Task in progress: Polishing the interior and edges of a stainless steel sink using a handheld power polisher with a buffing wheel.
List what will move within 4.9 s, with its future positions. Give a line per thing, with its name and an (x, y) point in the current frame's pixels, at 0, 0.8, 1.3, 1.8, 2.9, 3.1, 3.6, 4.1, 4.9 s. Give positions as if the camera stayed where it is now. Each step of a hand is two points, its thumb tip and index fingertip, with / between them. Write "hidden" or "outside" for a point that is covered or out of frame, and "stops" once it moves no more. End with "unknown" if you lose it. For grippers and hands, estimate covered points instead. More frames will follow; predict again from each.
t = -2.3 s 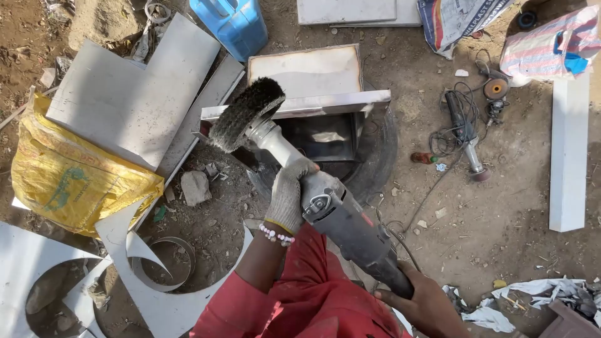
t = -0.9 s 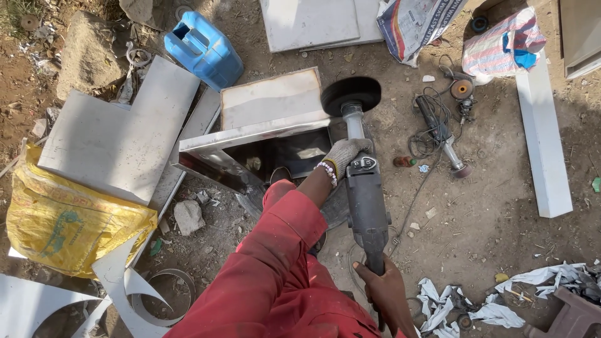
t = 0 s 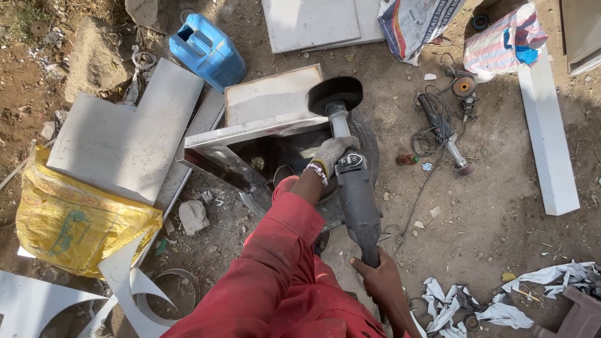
grey power polisher with black buffing wheel: (352, 171) (350, 162) (345, 161) (323, 166) (353, 161) (332, 165) (266, 175) (338, 171) (329, 172)
left hand: (357, 145)/(354, 143) (353, 131)/(350, 133) (350, 130)/(347, 132) (326, 135)/(323, 138) (357, 129)/(354, 132) (335, 134)/(332, 137) (264, 147)/(262, 151) (338, 138)/(336, 142) (330, 139)/(327, 142)
right hand: (353, 258)/(358, 258) (347, 251)/(357, 253) (347, 250)/(355, 250) (331, 254)/(340, 253) (350, 251)/(363, 256) (337, 256)/(348, 257) (293, 256)/(302, 249) (346, 262)/(357, 264) (337, 265)/(347, 265)

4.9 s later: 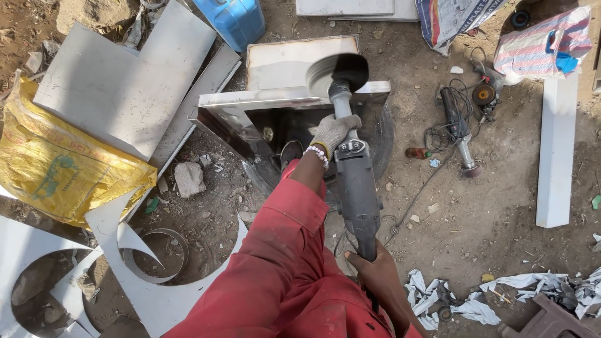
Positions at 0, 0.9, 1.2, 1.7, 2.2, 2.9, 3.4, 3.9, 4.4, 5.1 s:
grey power polisher with black buffing wheel: (353, 158) (297, 153) (361, 159) (290, 157) (355, 164) (341, 162) (377, 184) (337, 223) (336, 220) (320, 233)
left hand: (360, 123)/(354, 125) (299, 119)/(296, 119) (369, 123)/(361, 124) (290, 123)/(287, 126) (361, 129)/(355, 129) (345, 125)/(342, 129) (389, 144)/(384, 140) (352, 180)/(343, 173) (345, 177)/(342, 174) (317, 198)/(319, 190)
right hand: (348, 254)/(358, 255) (311, 244)/(315, 238) (353, 256)/(365, 260) (311, 249)/(314, 236) (354, 261)/(365, 264) (344, 257)/(351, 254) (367, 278)/(376, 275) (342, 165)/(335, 160) (330, 175)/(326, 172) (386, 91)/(388, 83)

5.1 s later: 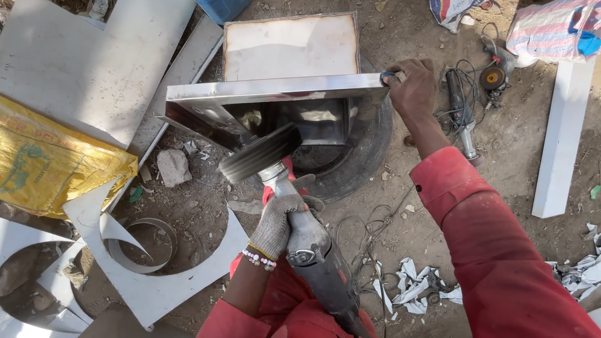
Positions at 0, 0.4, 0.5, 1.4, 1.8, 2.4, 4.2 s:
grey power polisher with black buffing wheel: (307, 244) (304, 245) (305, 247) (294, 245) (286, 246) (269, 259) (239, 283)
small blue polishing compound piece: (387, 74) (396, 75) (380, 88) hidden hidden hidden hidden
left hand: (304, 205)/(307, 194) (301, 206)/(314, 197) (302, 207)/(315, 189) (290, 208)/(299, 196) (278, 210)/(288, 200) (257, 217)/(262, 210) (198, 239)/(207, 223)
right hand: (386, 79)/(388, 70) (394, 78)/(396, 70) (375, 92)/(378, 82) (399, 89)/(399, 88) (408, 158)/(411, 156) (336, 234)/(334, 235) (323, 75)/(335, 79)

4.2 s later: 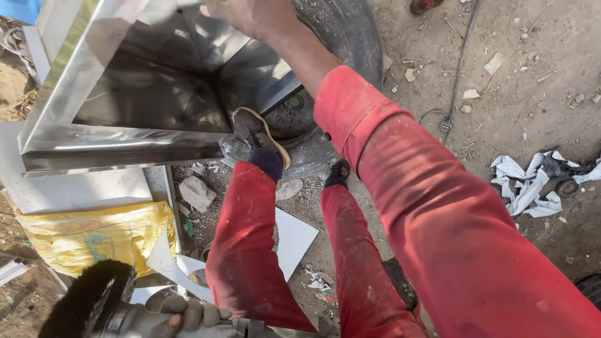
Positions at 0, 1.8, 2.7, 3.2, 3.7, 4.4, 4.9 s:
grey power polisher with black buffing wheel: (239, 329) hidden hidden (146, 124) (143, 98) (261, 179) (285, 202)
small blue polishing compound piece: hidden hidden hidden (309, 138) (302, 100) outside outside
right hand: (204, 13)/(231, 5) (294, 142)/(289, 137) (266, 129)/(267, 123) (311, 138)/(304, 134) (395, 161)/(393, 163) outside outside

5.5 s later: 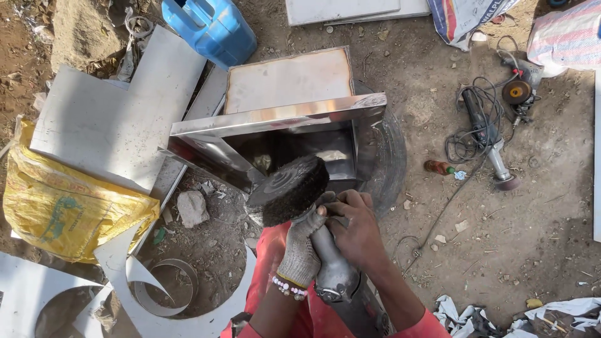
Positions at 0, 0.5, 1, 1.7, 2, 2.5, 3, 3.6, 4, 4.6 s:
grey power polisher with black buffing wheel: (336, 280) (342, 228) (379, 182) (373, 184) (370, 183) (317, 189) (207, 183) (205, 178) (190, 174) (226, 184)
left hand: (331, 205)/(328, 196) (315, 145)/(320, 170) (389, 121)/(378, 123) (389, 123)/(377, 125) (385, 121)/(376, 124) (327, 131)/(318, 135) (212, 131)/(211, 136) (212, 136)/(211, 139) (199, 134)/(205, 134) (236, 138)/(232, 140)
right hand: (325, 213)/(321, 206) (389, 327)/(406, 299) (371, 313)/(380, 315) (365, 314)/(374, 312) (363, 312)/(372, 315) (324, 320)/(334, 319) (233, 302)/(244, 292) (224, 307)/(235, 298) (203, 300)/(213, 288) (235, 318)/(246, 308)

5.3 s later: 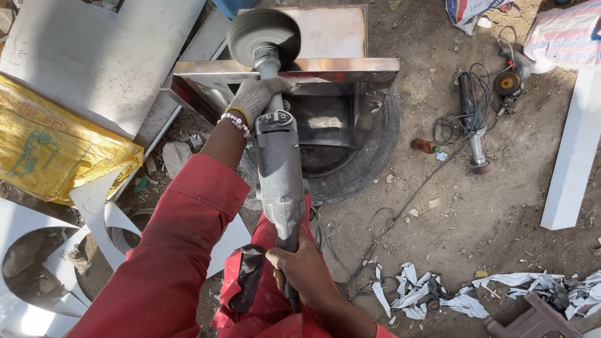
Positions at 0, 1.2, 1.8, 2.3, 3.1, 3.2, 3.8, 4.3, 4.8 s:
grey power polisher with black buffing wheel: (276, 131) (359, 135) (398, 139) (336, 141) (400, 148) (411, 147) (347, 146) (366, 150) (216, 118)
left hand: (292, 82)/(281, 82) (376, 85)/(366, 85) (413, 88)/(401, 85) (347, 86)/(339, 86) (411, 92)/(401, 87) (424, 92)/(413, 87) (360, 90)/(352, 91) (374, 93)/(366, 95) (218, 79)/(205, 84)
right hand: (272, 256)/(279, 245) (336, 252)/(346, 250) (369, 258)/(380, 255) (330, 258)/(339, 254) (373, 264)/(383, 260) (381, 263)/(391, 260) (340, 263)/(348, 258) (353, 266)/(363, 263) (253, 231)/(255, 222)

